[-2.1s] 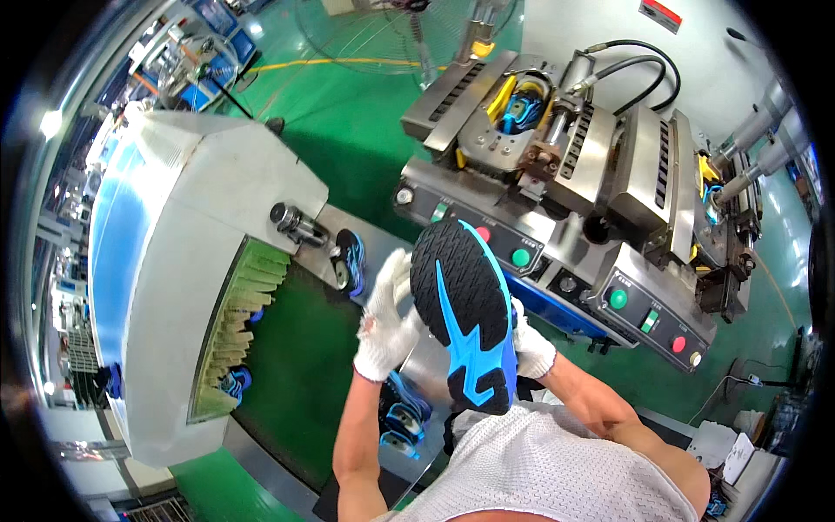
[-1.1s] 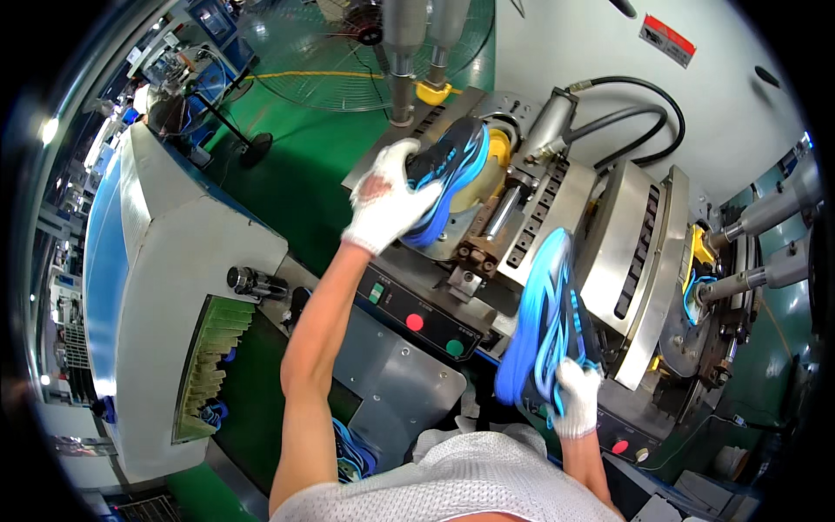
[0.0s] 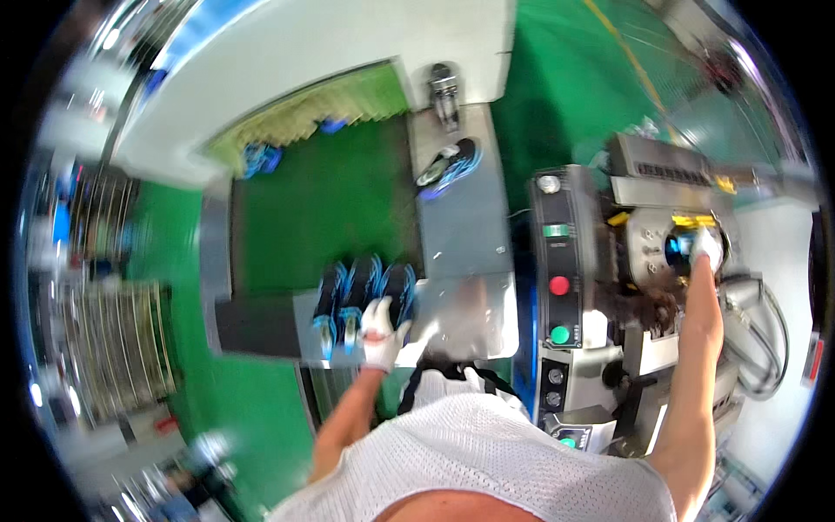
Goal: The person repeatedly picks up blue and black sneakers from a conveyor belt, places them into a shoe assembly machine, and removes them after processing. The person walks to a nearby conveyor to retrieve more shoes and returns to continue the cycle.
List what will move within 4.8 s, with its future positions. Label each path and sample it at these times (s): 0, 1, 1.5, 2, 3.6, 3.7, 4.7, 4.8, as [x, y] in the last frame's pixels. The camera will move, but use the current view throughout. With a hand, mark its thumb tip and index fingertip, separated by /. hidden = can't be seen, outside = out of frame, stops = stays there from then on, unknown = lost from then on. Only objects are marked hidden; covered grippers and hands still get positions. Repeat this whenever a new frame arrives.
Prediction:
blue and black sneaker: [686, 248] [706, 247] stops
blue and black sneaker: [680, 471] [680, 471] [680, 471] [680, 471] [563, 440] [548, 421] [455, 316] [455, 316]
blue and black sneaker: [261, 158] [251, 159] [281, 182] [466, 340] [659, 456] stops
left hand: [409, 322]/[391, 302] [274, 160]/[266, 150] [274, 182]/[273, 179] [453, 357]/[465, 352] [539, 435]/[553, 413] [522, 419]/[529, 390] [431, 345]/[421, 313] [405, 345]/[392, 315]
right hand: [703, 226]/[704, 237] [508, 364]/[530, 352] [463, 381]/[480, 368] [443, 365]/[474, 350] [664, 450]/[665, 449] [665, 442]/[665, 444] [537, 400]/[581, 388] [503, 386]/[548, 372]

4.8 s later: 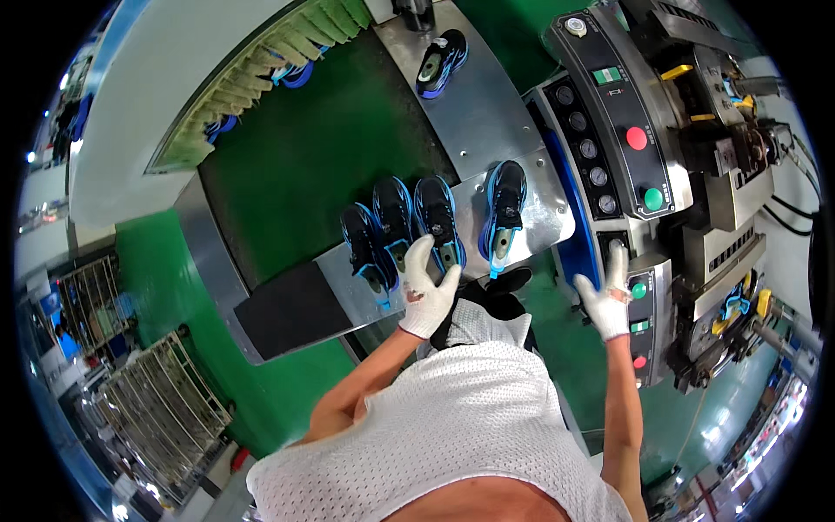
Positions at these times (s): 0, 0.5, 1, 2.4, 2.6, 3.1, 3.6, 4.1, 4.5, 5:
blue and black sneaker: [735, 94] [735, 94] [735, 94] [735, 94] [735, 94] [735, 94] [735, 94] [735, 94] [735, 94] [685, 96]
blue and black sneaker: [440, 226] [459, 200] [567, 396] hidden hidden hidden hidden hidden hidden hidden
blue and black sneaker: [502, 215] [513, 221] [555, 442] hidden hidden hidden hidden hidden hidden hidden
blue and black sneaker: [295, 72] [295, 72] [295, 72] [295, 72] [290, 76] [331, 86] [389, 106] [673, 270] [723, 284] [691, 279]
left hand: [462, 267]/[435, 238] [466, 230]/[435, 208] [533, 397]/[549, 365] [374, 138]/[370, 124] [320, 93]/[318, 76] [346, 95]/[333, 84] [405, 115]/[402, 110] [649, 184]/[673, 143] [708, 109]/[711, 87] [694, 101]/[698, 78]
right hand: [579, 278]/[620, 249] [506, 239]/[520, 238] [533, 438]/[526, 429] [549, 353]/[560, 347] [555, 347]/[564, 345] [556, 353]/[566, 344] [458, 205]/[484, 171] [606, 255]/[607, 236] [684, 314]/[681, 298] [658, 315]/[655, 304]

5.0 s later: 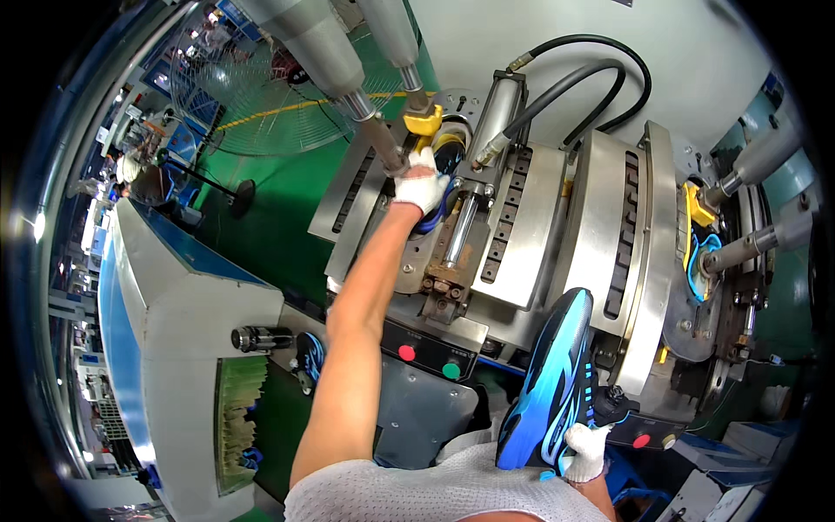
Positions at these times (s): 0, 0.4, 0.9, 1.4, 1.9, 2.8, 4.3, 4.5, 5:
blue and black sneaker: [437, 187] [383, 215] [389, 427] [375, 469] [383, 475] stops
blue and black sneaker: [702, 265] [702, 265] [702, 265] [702, 265] [702, 265] [702, 265] [702, 265] [666, 280] [669, 320]
blue and black sneaker: [551, 385] [504, 345] [486, 169] [466, 145] [421, 179] stops
blue and black sneaker: [249, 458] [249, 458] [249, 458] [249, 458] [249, 458] [254, 452] [649, 471] [652, 472] [683, 425]
left hand: [447, 177]/[427, 151] [369, 230]/[337, 201] [378, 450]/[356, 443] [368, 496]/[350, 501] [367, 504]/[357, 510] [245, 451]/[241, 453] [669, 320]/[655, 282] [665, 277]/[642, 251] [637, 319]/[626, 291]
right hand: [558, 429]/[556, 414] [531, 362]/[530, 349] [457, 164]/[459, 153] [447, 130]/[453, 138] [470, 354]/[451, 318] [511, 437]/[525, 409] [632, 483]/[632, 472] [631, 495]/[638, 478] [665, 443]/[669, 431]

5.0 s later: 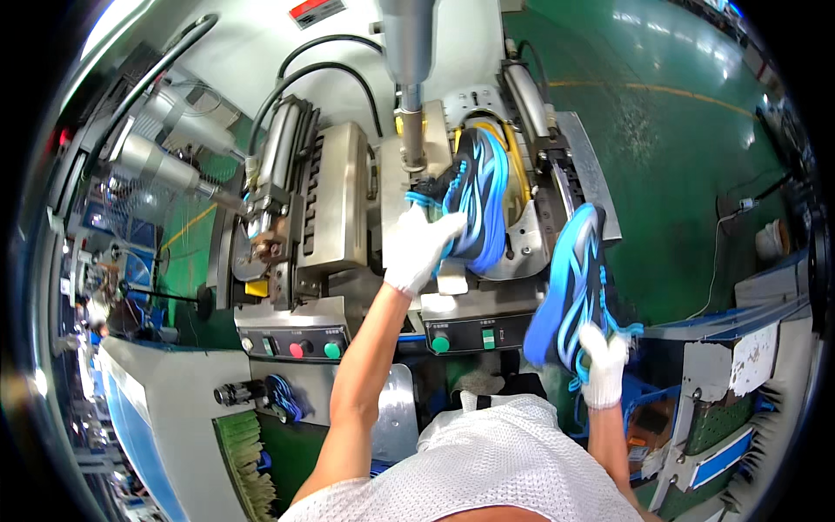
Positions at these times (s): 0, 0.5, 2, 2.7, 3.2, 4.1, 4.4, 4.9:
blue and black sneaker: [376, 476] [376, 476] [353, 445] [630, 440] [741, 387] hidden hidden hidden
blue and black sneaker: [472, 198] [377, 426] [378, 420] [647, 472] [715, 456] hidden hidden hidden
blue and black sneaker: [574, 290] [499, 170] [453, 145] stops
blue and black sneaker: [259, 456] [259, 456] [259, 456] [259, 456] [259, 456] [259, 456] [272, 456] [304, 461]
left hand: [459, 219]/[443, 204] [385, 448]/[367, 446] [372, 454]/[361, 454] [592, 462]/[597, 421] [728, 408]/[733, 377] [303, 460]/[293, 451] [264, 445]/[258, 449] [320, 456]/[308, 452]
right hand: [586, 323]/[593, 309] [493, 165]/[509, 158] [381, 425]/[405, 417] [645, 487]/[646, 480] [731, 439]/[729, 445] [508, 382]/[512, 358] [531, 399]/[544, 380] [435, 409]/[436, 387]

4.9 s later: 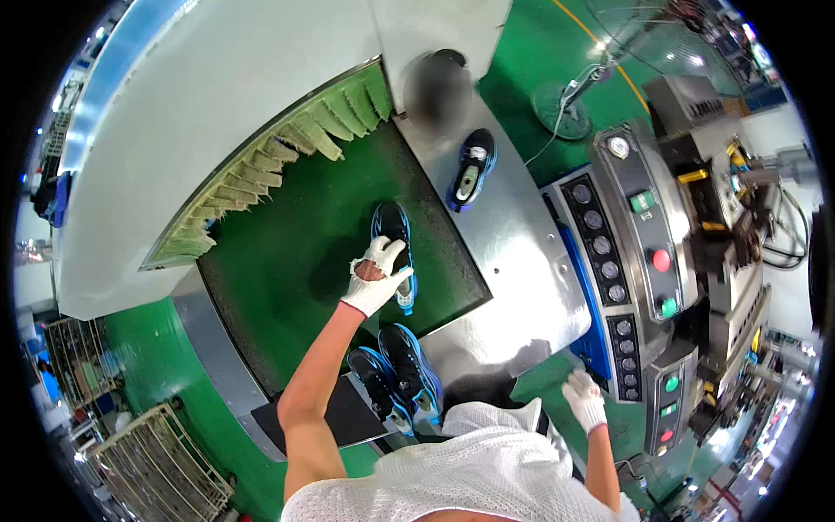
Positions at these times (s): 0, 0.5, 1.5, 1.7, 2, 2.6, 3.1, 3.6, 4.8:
blue and black sneaker: hidden [757, 217] [707, 178] [735, 192] [677, 235] [446, 364] stops
blue and black sneaker: [393, 252] [572, 316] [700, 371] [715, 348] [747, 222] [686, 168] [725, 188] stops
blue and black sneaker: hidden hidden hidden hidden hidden hidden [214, 218] [214, 218] [459, 313]
left hand: [408, 267]/[396, 240] [554, 336]/[551, 318] [712, 175]/[705, 139] [729, 187]/[718, 138] [645, 242]/[631, 195] [456, 376]/[417, 378] [457, 356]/[423, 352] [319, 274]/[306, 261] [477, 346]/[479, 335]
right hand: [564, 390]/[574, 374] [515, 338]/[536, 297] [664, 415]/[670, 402] [685, 380]/[689, 369] [741, 221]/[738, 214] [674, 150]/[672, 154] [635, 262]/[667, 231] [603, 320]/[629, 290] [479, 359]/[503, 322]

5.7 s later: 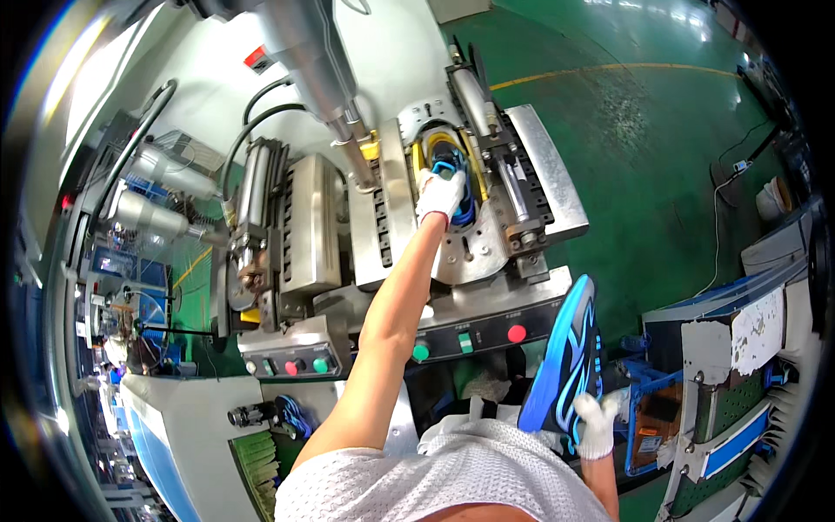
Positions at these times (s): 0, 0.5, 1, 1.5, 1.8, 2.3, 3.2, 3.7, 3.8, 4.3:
blue and black sneaker: [371, 488] [371, 488] [371, 488] [371, 488] [371, 488] [367, 487] [570, 495] [776, 408] [777, 407] [717, 469]
blue and black sneaker: [451, 183] [426, 201] [375, 435] [385, 462] [377, 460] [366, 461] [610, 496] [745, 475] [747, 476] outside
blue and black sneaker: [565, 363] [528, 290] [448, 176] [427, 202] [427, 202] [427, 202] [427, 202] hidden hidden hidden
left hand: [464, 176]/[432, 176] [416, 216]/[410, 206] [383, 449]/[367, 460] [398, 457]/[389, 473] [397, 471]/[387, 476] [402, 491]/[379, 497] [541, 489]/[552, 448] [748, 407]/[763, 368] [748, 408]/[766, 373] [544, 457]/[560, 446]
right hand: [578, 398]/[589, 378] [553, 315]/[558, 301] [451, 170]/[467, 161] [423, 211]/[427, 182] [440, 338]/[410, 310] [399, 466]/[391, 442] [594, 495]/[608, 482] [743, 464]/[742, 479] [752, 463]/[755, 476] [524, 450]/[515, 438]

